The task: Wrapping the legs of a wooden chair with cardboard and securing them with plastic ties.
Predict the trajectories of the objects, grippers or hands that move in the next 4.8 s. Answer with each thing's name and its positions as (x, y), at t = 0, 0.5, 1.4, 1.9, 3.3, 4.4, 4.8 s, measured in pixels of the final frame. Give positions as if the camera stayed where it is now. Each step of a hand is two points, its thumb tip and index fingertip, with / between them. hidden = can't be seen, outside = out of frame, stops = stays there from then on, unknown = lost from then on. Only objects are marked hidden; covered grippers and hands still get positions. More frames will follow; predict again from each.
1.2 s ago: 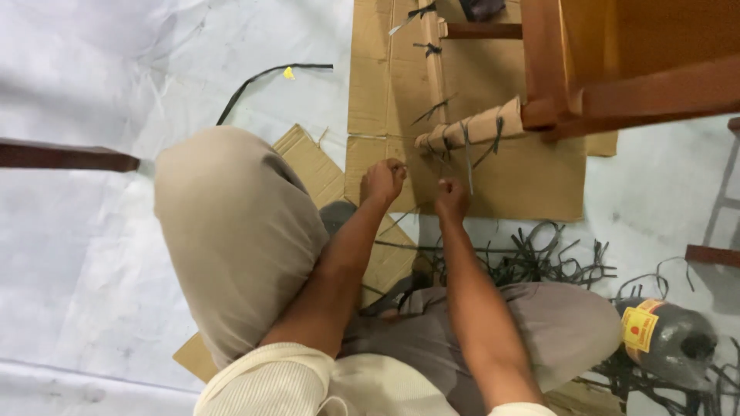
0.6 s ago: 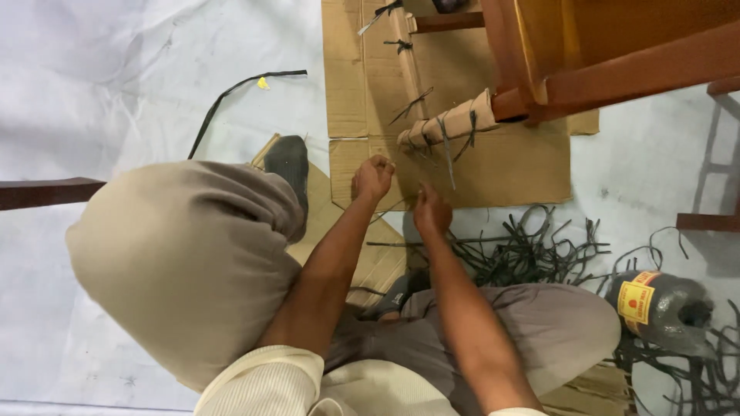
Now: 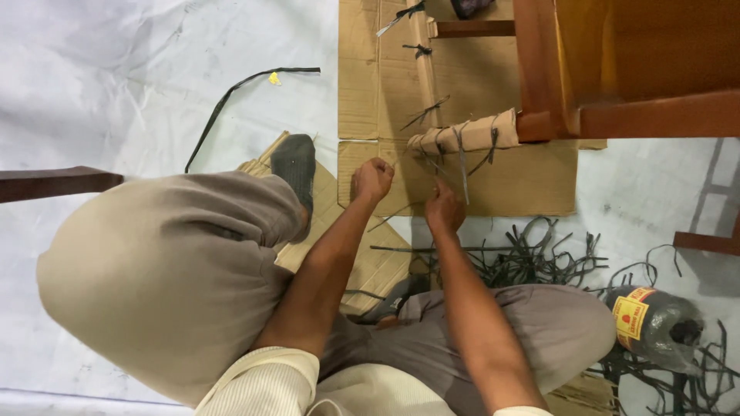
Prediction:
thin black plastic tie: (414, 179) (407, 185) (403, 184) (408, 172) (410, 167) (409, 160) (407, 155)
left hand: (389, 168)/(387, 168) (397, 175)/(393, 173) (401, 172)/(397, 171) (405, 175)/(402, 176) (403, 160)/(408, 168) (394, 160)/(390, 160) (392, 151)/(389, 152)
right hand: (436, 188)/(437, 176) (411, 185)/(413, 175) (405, 192)/(398, 185) (407, 170)/(411, 162) (411, 173)/(409, 175) (416, 170)/(419, 168) (425, 169)/(427, 162)

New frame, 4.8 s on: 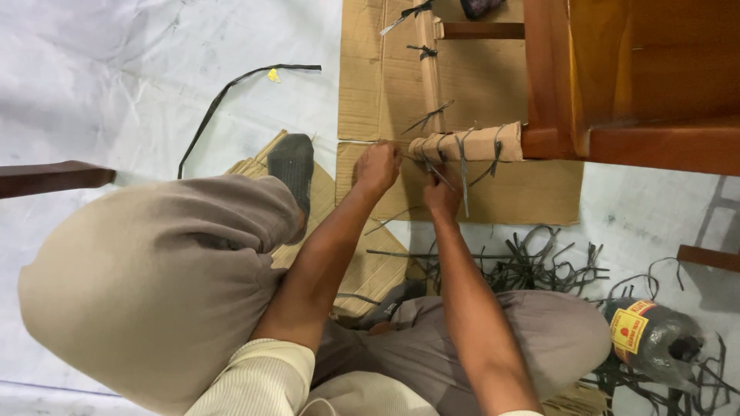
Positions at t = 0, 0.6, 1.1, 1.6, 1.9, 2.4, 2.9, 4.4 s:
left hand: (399, 155)/(396, 156) (397, 152)/(399, 149) (408, 176)/(406, 171) (410, 158)/(407, 160) (413, 161)/(407, 160) (412, 159)/(406, 162) (410, 159)/(405, 162) (400, 150)/(401, 145)
right hand: (431, 174)/(434, 167) (430, 182)/(429, 173) (421, 179)/(422, 167) (419, 172)/(420, 167) (417, 173)/(418, 170) (418, 170)/(421, 170) (416, 171)/(416, 165) (420, 181)/(422, 181)

